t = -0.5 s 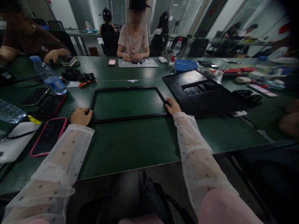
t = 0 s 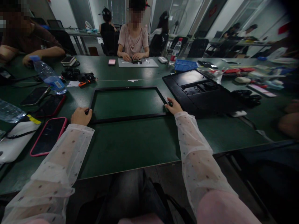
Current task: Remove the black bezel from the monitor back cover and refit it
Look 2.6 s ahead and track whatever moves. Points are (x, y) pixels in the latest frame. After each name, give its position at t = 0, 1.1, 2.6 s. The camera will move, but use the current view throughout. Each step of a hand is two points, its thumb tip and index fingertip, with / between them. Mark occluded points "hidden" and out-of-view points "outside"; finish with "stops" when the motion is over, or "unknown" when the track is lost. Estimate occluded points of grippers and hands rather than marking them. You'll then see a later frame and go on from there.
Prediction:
left hand: (91, 110)/(89, 109) (105, 115)/(104, 109) (106, 116)/(103, 114)

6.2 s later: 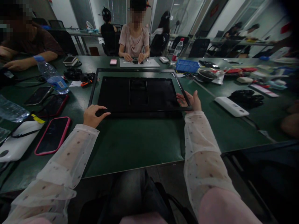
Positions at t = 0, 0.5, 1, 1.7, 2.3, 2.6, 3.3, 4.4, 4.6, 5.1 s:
black monitor bezel frame: (138, 90) (138, 95) (139, 95) (132, 96) (133, 97) (133, 97) (133, 97) (130, 99) stops
black monitor back cover: (138, 96) (138, 96) (138, 96) (133, 97) (133, 98) (133, 98) (133, 98) (131, 100) stops
left hand: (110, 111)/(105, 109) (112, 115)/(110, 111) (110, 113)/(110, 110) (95, 108)/(93, 105) (96, 108)/(92, 106) (95, 108)/(93, 106) (94, 108)/(92, 106) (93, 106)/(89, 107) stops
right hand: (189, 90)/(179, 92) (175, 101)/(177, 93) (175, 101)/(179, 93) (171, 102)/(173, 93) (170, 102)/(172, 94) stops

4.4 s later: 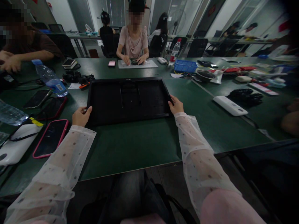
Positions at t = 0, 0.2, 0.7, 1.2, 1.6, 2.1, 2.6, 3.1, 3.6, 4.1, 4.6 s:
black monitor bezel frame: (128, 100) (128, 100) (128, 100) (128, 101) (128, 100) (128, 100) (127, 100) (127, 100) (127, 100) (158, 90) (194, 90)
black monitor back cover: (128, 101) (128, 100) (128, 101) (128, 101) (128, 101) (128, 100) (127, 101) (127, 101) (127, 100) (158, 91) (194, 91)
right hand: (168, 102)/(168, 94) (167, 102)/(168, 94) (167, 102)/(168, 94) (167, 103)/(168, 94) (167, 102)/(168, 94) (166, 102)/(168, 95) (165, 102)/(166, 95) (165, 102)/(166, 95) (163, 102)/(165, 93) (184, 102)/(192, 96) (202, 112)/(219, 111)

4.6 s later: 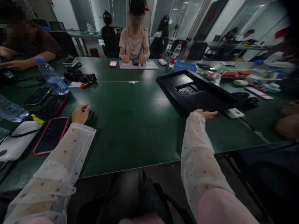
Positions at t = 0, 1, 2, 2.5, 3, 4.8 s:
black monitor bezel frame: (193, 92) (169, 63) (129, 101) (129, 105) (130, 104) (139, 72)
left hand: (89, 107)/(89, 106) (84, 102)/(84, 100) (91, 109)/(90, 109) (94, 111)/(91, 110) (109, 121)/(108, 115) (98, 107)/(95, 104)
right hand: (201, 113)/(217, 113) (191, 92)/(206, 85) (167, 104)/(168, 99) (164, 105)/(165, 104) (167, 105)/(167, 103) unknown

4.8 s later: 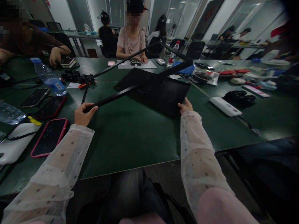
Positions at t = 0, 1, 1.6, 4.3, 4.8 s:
black monitor bezel frame: (136, 72) (132, 93) (130, 97) (128, 101) (143, 94)
black monitor back cover: hidden (131, 99) (131, 99) (128, 102) (143, 95)
left hand: (96, 107)/(93, 105) (107, 118)/(102, 115) (108, 121)/(103, 119) (87, 107)/(85, 110) (83, 106)/(86, 108)

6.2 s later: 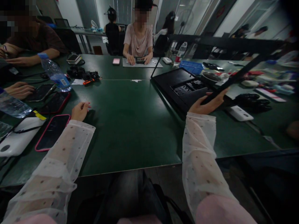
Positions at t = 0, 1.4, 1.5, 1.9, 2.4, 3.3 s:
black monitor bezel frame: (201, 70) (135, 104) (135, 104) (138, 101) (143, 91) (138, 50)
left hand: (88, 103)/(89, 104) (94, 109)/(93, 108) (98, 108)/(96, 104) (111, 120)/(108, 116) (106, 110)/(102, 109) (94, 101)/(91, 101)
right hand: (208, 97)/(227, 87) (170, 106)/(171, 98) (173, 104)/(174, 98) (176, 102)/(178, 97) (193, 98)/(199, 94) unknown

